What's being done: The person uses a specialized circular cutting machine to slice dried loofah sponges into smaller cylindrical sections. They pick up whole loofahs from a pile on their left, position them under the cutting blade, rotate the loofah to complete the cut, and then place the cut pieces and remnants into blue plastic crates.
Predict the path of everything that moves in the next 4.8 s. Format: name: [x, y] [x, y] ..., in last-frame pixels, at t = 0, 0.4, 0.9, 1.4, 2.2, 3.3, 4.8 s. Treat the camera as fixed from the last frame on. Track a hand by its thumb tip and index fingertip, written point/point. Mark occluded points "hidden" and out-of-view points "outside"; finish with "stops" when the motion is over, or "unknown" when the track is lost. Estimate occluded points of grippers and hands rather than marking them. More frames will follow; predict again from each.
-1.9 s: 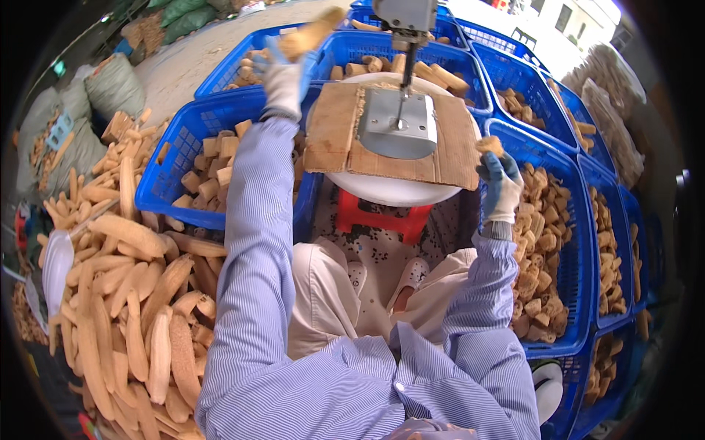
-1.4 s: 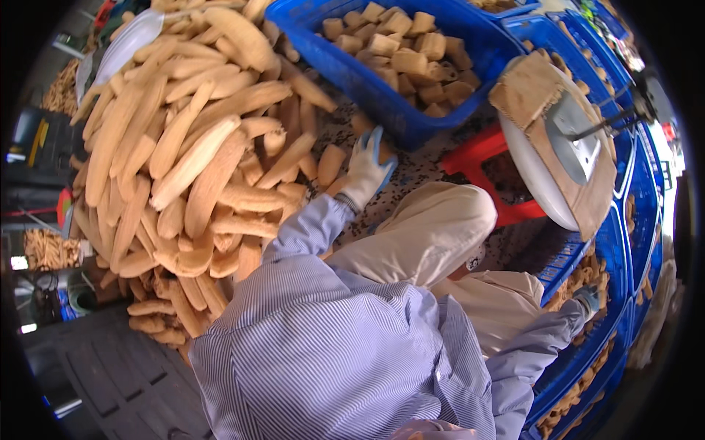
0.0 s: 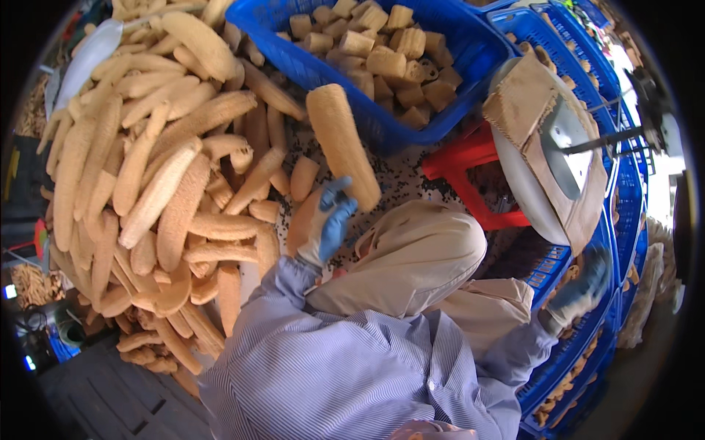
thick medium-length loofah: [344, 145] [538, 194] [573, 204] [583, 193] [582, 156] [574, 380] [563, 153]
left hand: [349, 205]/[347, 180] [472, 268]/[491, 250] [537, 174]/[542, 151] [553, 156]/[552, 150] [561, 128]/[558, 125] [559, 336]/[558, 324] [553, 133]/[557, 102]
right hand: [594, 261]/[600, 246] [526, 239]/[578, 181] [561, 204]/[577, 175] [557, 192]/[586, 155] [573, 169]/[586, 142] [552, 367]/[594, 347] [560, 180]/[585, 154]

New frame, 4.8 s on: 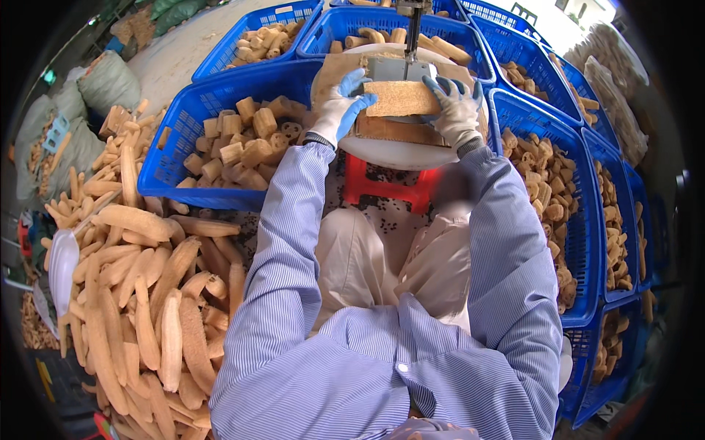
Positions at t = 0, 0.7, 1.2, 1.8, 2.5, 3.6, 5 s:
thick medium-length loofah: [402, 99] [406, 87] [402, 80] [419, 119] [400, 97] [399, 83] hidden
left hand: [379, 96]/[367, 71] [371, 85]/[377, 66] [372, 56]/[372, 65] [387, 103]/[368, 82] [381, 96]/[371, 81] [372, 68]/[368, 71] [244, 223]/[239, 229]
right hand: [429, 118]/[426, 79] [424, 107]/[431, 72] [432, 79]/[436, 67] [426, 141]/[433, 88] [420, 114]/[425, 82] [415, 90]/[424, 79] [541, 200]/[533, 199]

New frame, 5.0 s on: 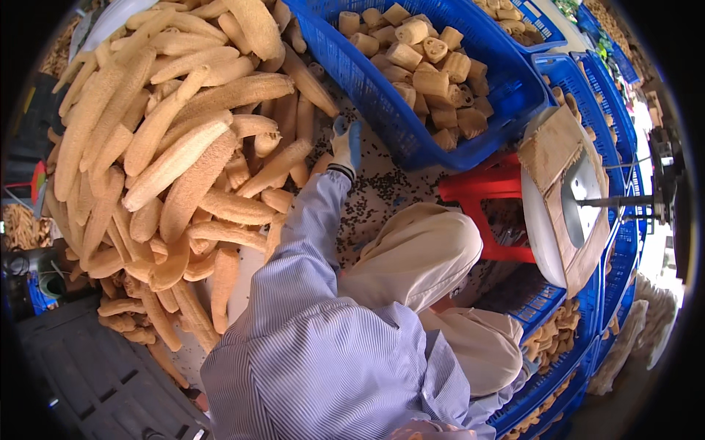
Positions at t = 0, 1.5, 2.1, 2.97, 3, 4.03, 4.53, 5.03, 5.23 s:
short ragged loofah piece: hidden hidden hidden hidden hidden [381, 139] [509, 285] [498, 337] [511, 329]
short stubby loofah piece: hidden hidden hidden hidden hidden [402, 162] [456, 262] [432, 305] [432, 305]
long tapered loofah: [311, 86] [355, 175] hidden hidden hidden [354, 133] stops
left hand: [354, 122]/[340, 119] [369, 230]/[372, 224] [342, 123]/[357, 123] [327, 89]/[318, 69] [324, 88]/[315, 69] [342, 139]/[386, 138] [456, 308]/[465, 266] [460, 333]/[485, 288] [499, 335]/[532, 297]
right hand: [543, 348]/[538, 340] [482, 268]/[510, 239] [369, 131]/[372, 114] [404, 156]/[425, 118] [404, 155]/[424, 117] [406, 182]/[437, 123] [528, 313]/[537, 260] [509, 356]/[534, 323] [521, 338]/[550, 312]

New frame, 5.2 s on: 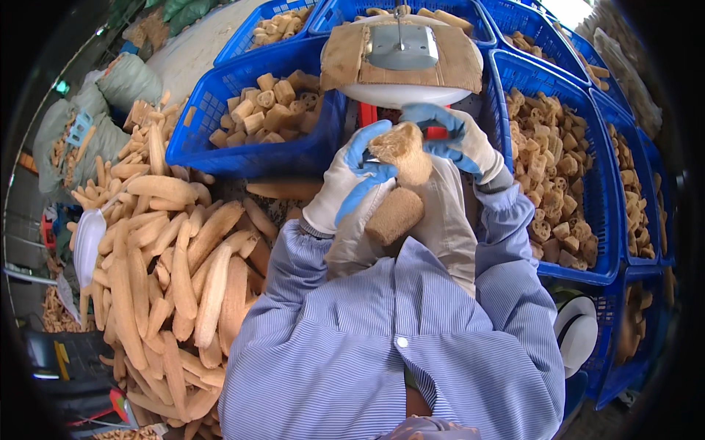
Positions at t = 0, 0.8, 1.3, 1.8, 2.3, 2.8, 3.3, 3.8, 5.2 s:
short ragged loofah piece: [402, 152] [416, 60] [416, 50] [413, 45] [416, 40] [416, 39] [415, 38] [417, 37] hidden
short stubby loofah piece: [394, 216] [394, 216] [394, 216] [394, 216] [394, 216] [394, 216] [360, 126] [388, 45] [279, 155]
left hand: [390, 163]/[380, 122] [403, 69]/[400, 66] [397, 56]/[398, 57] [393, 54]/[396, 54] [396, 45]/[395, 45] [423, 162]/[420, 137] [373, 145]/[350, 96] [398, 58]/[376, 34] [251, 167]/[265, 135]
right hand: [425, 146]/[412, 109] [421, 78]/[425, 48] [418, 62]/[417, 38] [416, 56]/[414, 32] [418, 49]/[420, 30] [417, 46]/[419, 27] [416, 49]/[420, 29] [416, 46]/[421, 29] [278, 139]/[258, 108]

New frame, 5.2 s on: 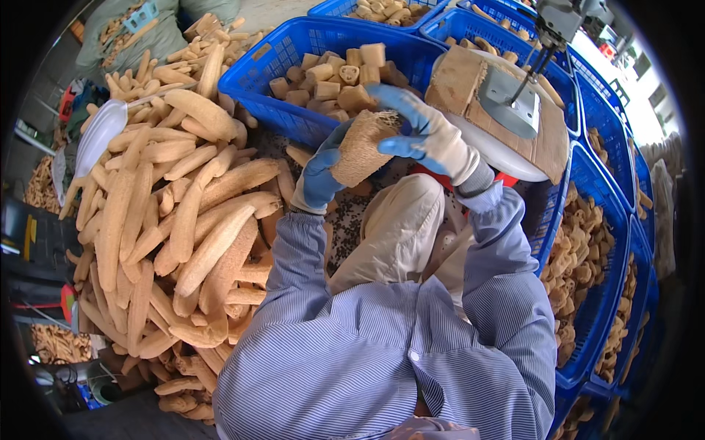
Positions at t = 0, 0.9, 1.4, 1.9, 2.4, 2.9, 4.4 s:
short stubby loofah piece: [363, 148] [494, 179] [492, 185] [463, 197] [445, 209] outside hidden
long tapered loofah: [300, 155] [300, 155] [300, 155] [300, 155] [300, 155] [300, 155] [323, 180]
left hand: [336, 151]/[360, 121] [476, 163]/[500, 170] [482, 197]/[475, 160] [437, 172]/[439, 151] [410, 214]/[414, 157] [291, 211]/[290, 202] [355, 220]/[347, 202]
right hand: [390, 143]/[379, 95] [564, 294]/[569, 294] [489, 219]/[511, 189] [473, 223]/[484, 180] [466, 225]/[470, 183] [387, 30]/[423, 7] [354, 187]/[358, 153]

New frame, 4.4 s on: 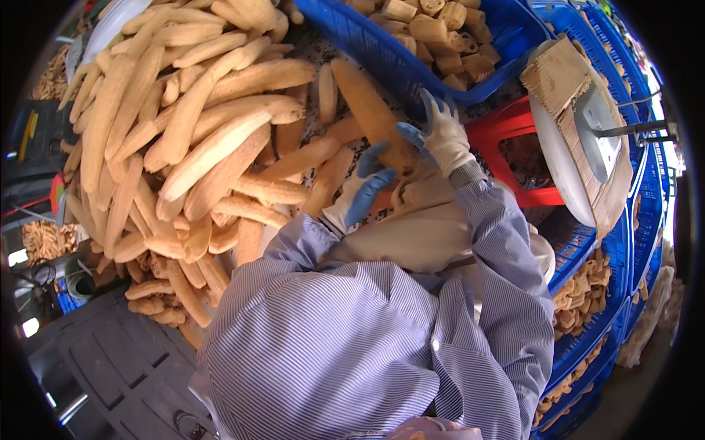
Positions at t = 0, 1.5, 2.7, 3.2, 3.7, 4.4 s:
long tapered loofah: [372, 113] [616, 222] [622, 202] [621, 195] [622, 187] [585, 376]
small loofah tip: hidden hidden hidden hidden [599, 110] [594, 305]
left hand: [390, 171]/[387, 144] [593, 153]/[590, 142] [593, 127]/[594, 126] [598, 117]/[597, 116] [592, 109]/[587, 104] [585, 318]/[593, 299]
right hand: [401, 130]/[420, 94] [586, 192]/[618, 164] [601, 163]/[621, 146] [603, 157]/[620, 140] [607, 162]/[622, 140] [564, 335]/[611, 321]

